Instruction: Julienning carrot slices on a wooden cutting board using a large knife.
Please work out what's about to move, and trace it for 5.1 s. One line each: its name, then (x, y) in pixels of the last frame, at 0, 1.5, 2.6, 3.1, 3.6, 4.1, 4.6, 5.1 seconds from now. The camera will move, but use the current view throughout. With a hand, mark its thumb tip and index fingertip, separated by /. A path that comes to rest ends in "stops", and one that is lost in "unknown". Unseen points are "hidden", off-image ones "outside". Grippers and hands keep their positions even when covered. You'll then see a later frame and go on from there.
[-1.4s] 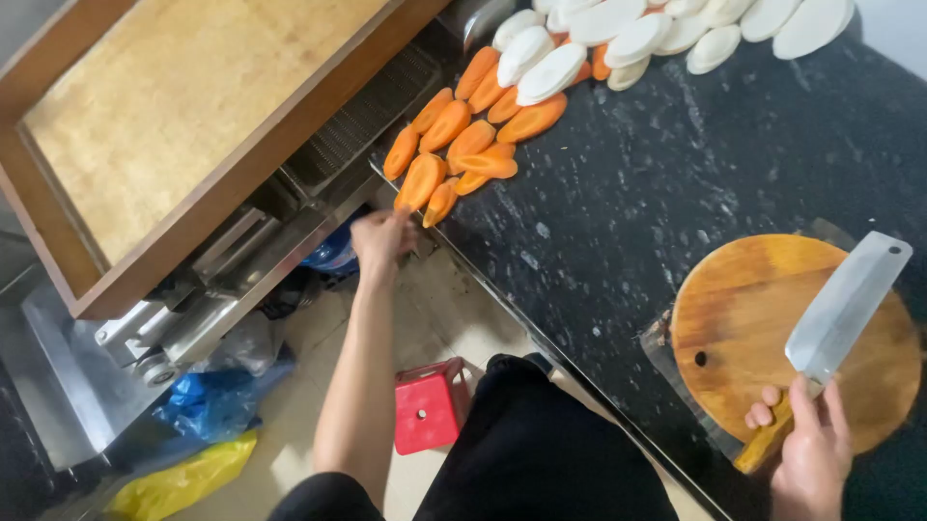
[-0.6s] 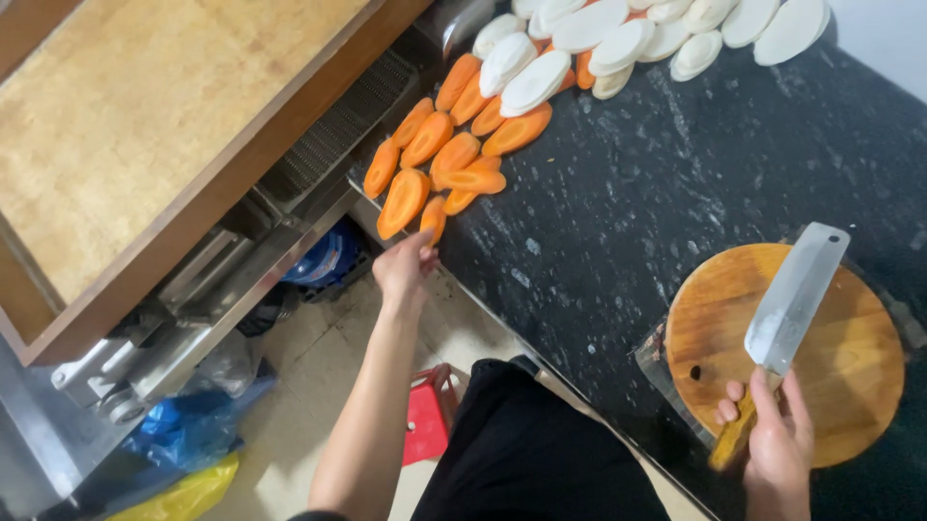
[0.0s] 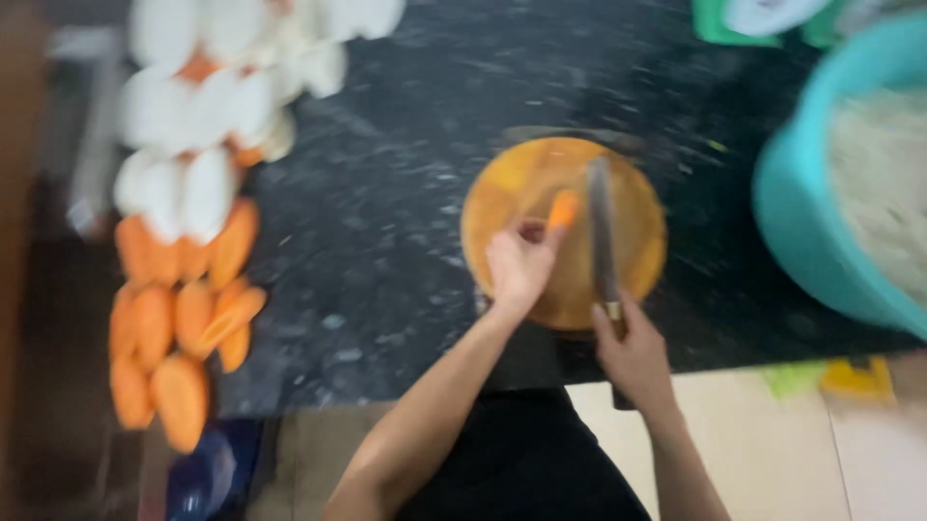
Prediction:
large knife with wooden handle: (605, 272) (602, 255) (594, 227) (599, 233) (601, 231) (590, 230) (595, 233) (587, 235)
left hand: (563, 227)/(546, 230) (580, 224)/(575, 212) (566, 256)/(569, 206) (565, 245)/(568, 204) (565, 247)/(568, 210) (568, 245)/(570, 205) (568, 238)/(571, 210) (568, 229)/(570, 215)
right hand: (595, 306)/(609, 286) (603, 288)/(603, 276) (603, 266)/(602, 255) (610, 278)/(607, 271) (612, 275)/(605, 265) (599, 268)/(596, 257) (613, 275)/(607, 266) (601, 276)/(596, 264)

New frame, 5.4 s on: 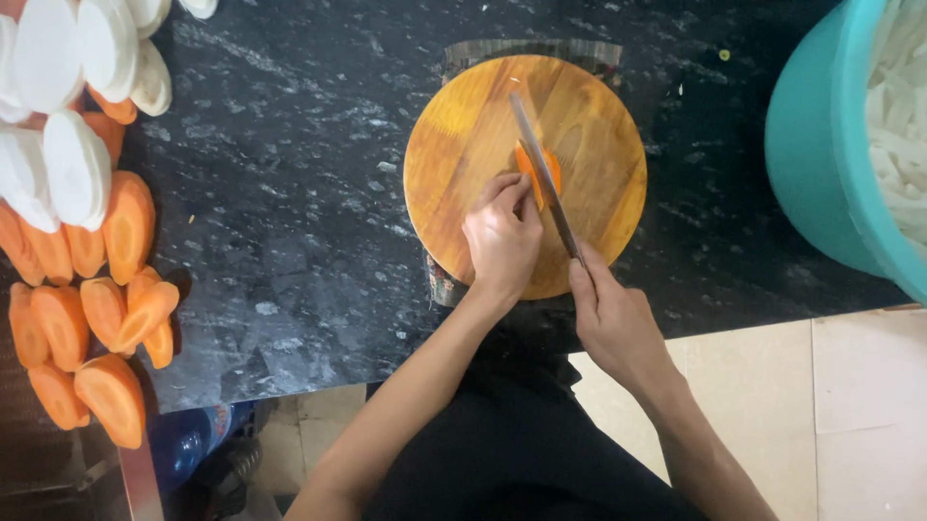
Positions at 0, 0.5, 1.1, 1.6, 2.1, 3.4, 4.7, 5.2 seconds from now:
large knife with wooden handle: (553, 203) (544, 204) (548, 206) (548, 224) (553, 212) (535, 259) (583, 244) (580, 264)
small carrot slice: (537, 172) (539, 173) (538, 174) (541, 178) (555, 180) (591, 166) stops
stack of large carrot slices: (112, 399) (112, 399) (112, 399) (112, 399) (112, 399) (112, 399) (522, 212) (548, 188)
left hand: (528, 190)/(531, 178) (529, 192)/(529, 175) (525, 197)/(526, 190) (524, 197)/(525, 190) (524, 199)/(524, 190) (330, 210)/(348, 227) (516, 191)/(525, 178) (555, 217)/(540, 179)
right hand: (567, 264)/(562, 238) (555, 265)/(551, 236) (565, 265)/(562, 239) (562, 284)/(561, 259) (572, 272)/(569, 248) (555, 302)/(544, 288) (586, 284)/(583, 267) (572, 302)/(575, 274)

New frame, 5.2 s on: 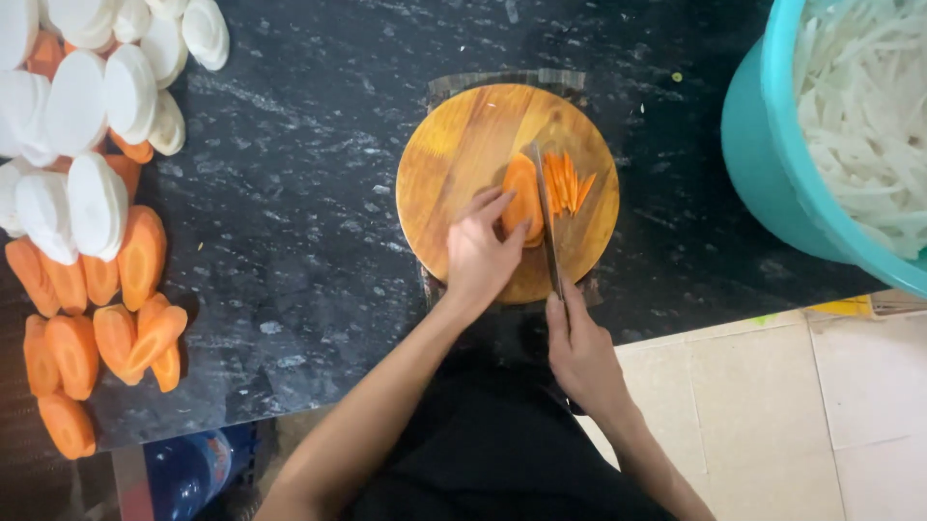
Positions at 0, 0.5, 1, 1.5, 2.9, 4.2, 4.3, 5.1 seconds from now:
large knife with wooden handle: (553, 260) (560, 231) (556, 227) (552, 212) (545, 212) (545, 228) stops
left hand: (530, 222)/(514, 190) (531, 218)/(527, 185) (528, 218)/(523, 182) (526, 222)/(521, 183) (528, 229)/(523, 190) (525, 227)/(518, 196) (525, 227)/(517, 197) (525, 239)/(519, 211)
right hand: (547, 293)/(551, 272) (567, 276)/(565, 254) (573, 267)/(571, 248) (561, 260)/(556, 236) (562, 255)/(555, 235) (566, 272)/(562, 255) (570, 274)/(564, 259) (567, 281)/(559, 262)

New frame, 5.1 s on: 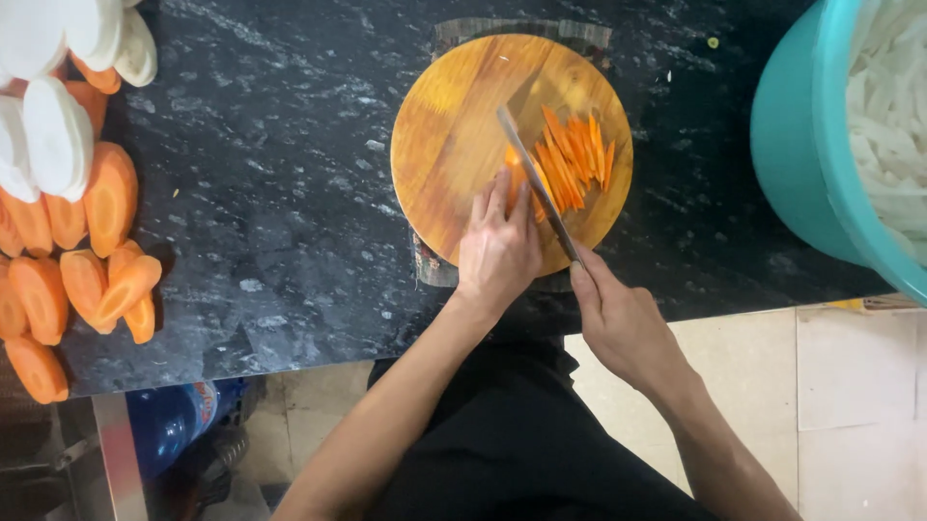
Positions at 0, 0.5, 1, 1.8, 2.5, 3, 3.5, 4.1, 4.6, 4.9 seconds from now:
large knife with wooden handle: (549, 211) (551, 203) (549, 218) (546, 218) (552, 212) (545, 229) (540, 222) (537, 228) (546, 216) (531, 226)
left hand: (528, 215)/(524, 184) (522, 216)/(523, 185) (522, 220)/(523, 187) (521, 222)/(522, 190) (512, 233)/(519, 195) (509, 236)/(519, 193) (510, 229)/(518, 198) stops
right hand: (570, 270)/(563, 245) (568, 249)/(564, 230) (571, 275)/(564, 250) (561, 275)/(554, 252) (572, 266)/(568, 240) (562, 283)/(560, 261) (554, 282)/(552, 254) (556, 288)/(552, 262) (561, 271)/(557, 248) (548, 284)/(540, 254)

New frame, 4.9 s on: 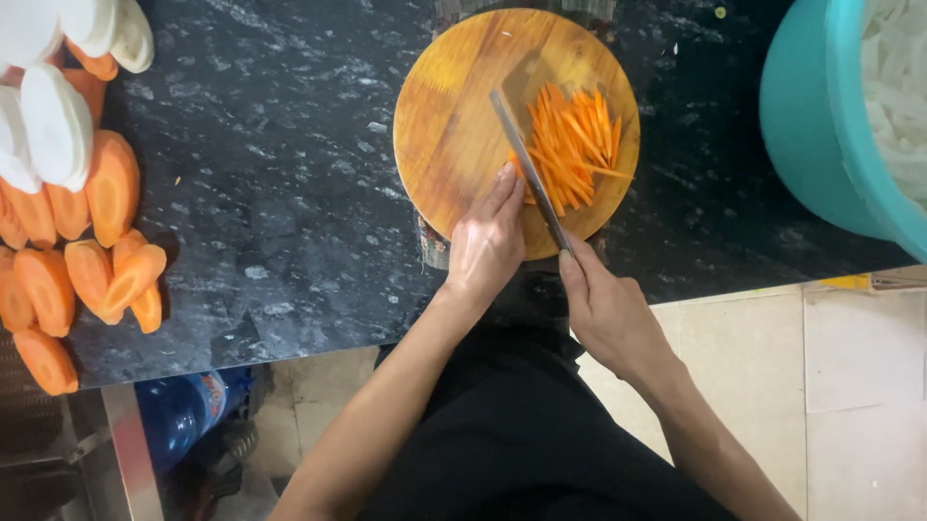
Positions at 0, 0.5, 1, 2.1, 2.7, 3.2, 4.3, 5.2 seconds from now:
large knife with wooden handle: (540, 200) (548, 198) (538, 205) (534, 212) (526, 194) (524, 235) (562, 198) (561, 200)
long oval carrot slice: (145, 298) (145, 298) (145, 298) (145, 298) (145, 298) (145, 298) (129, 302) (123, 300)
left hand: (517, 204)/(525, 177) (513, 206)/(522, 181) (516, 201)/(521, 182) (519, 204)/(522, 187) (515, 205)/(521, 186) (376, 193)/(376, 177) (156, 283)/(98, 285) (151, 297)/(133, 319)
right hand: (560, 257)/(550, 230) (563, 254)/(554, 227) (553, 266)/(548, 237) (551, 269)/(549, 244) (539, 249)/(536, 225) (550, 281)/(542, 264) (573, 227)/(572, 245) (570, 229)/(572, 230)

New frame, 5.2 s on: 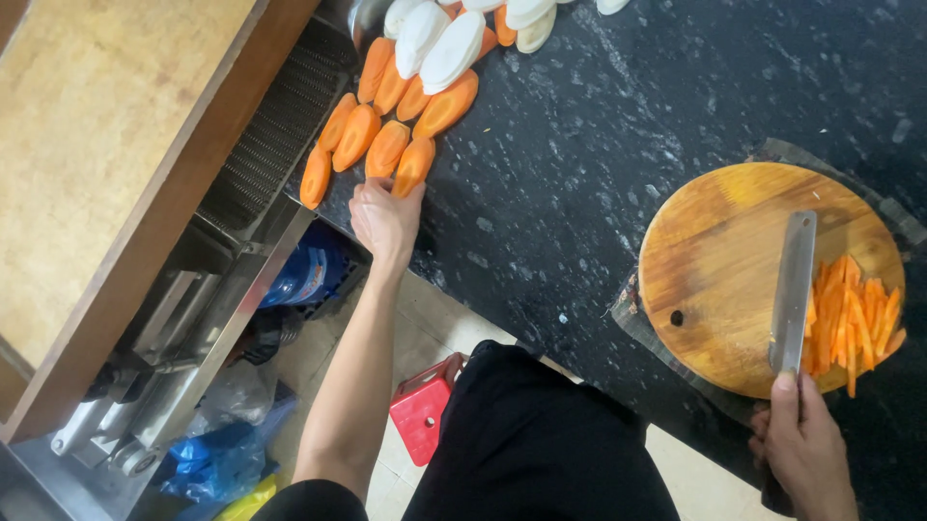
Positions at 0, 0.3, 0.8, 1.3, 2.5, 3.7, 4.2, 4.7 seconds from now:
thin oval carrot slice: (414, 165) (414, 166) (443, 187) (586, 218) (616, 217) (761, 275) stops
long oval carrot slice: (410, 174) (411, 174) (431, 183) (548, 183) (746, 258) (761, 291) stops
left hand: (419, 184)/(394, 189) (421, 195)/(395, 183) (440, 209)/(427, 195) (557, 203)/(533, 202) (613, 235)/(602, 206) (765, 290)/(768, 269) (768, 293)/(764, 257) (767, 294)/(773, 256)
right hand: (785, 372)/(771, 376) (781, 374)/(764, 379) (781, 374)/(764, 376) (782, 376)/(773, 361) (786, 367)/(779, 355) (771, 362)/(769, 350) (767, 362)/(761, 348) (756, 369)/(753, 355)

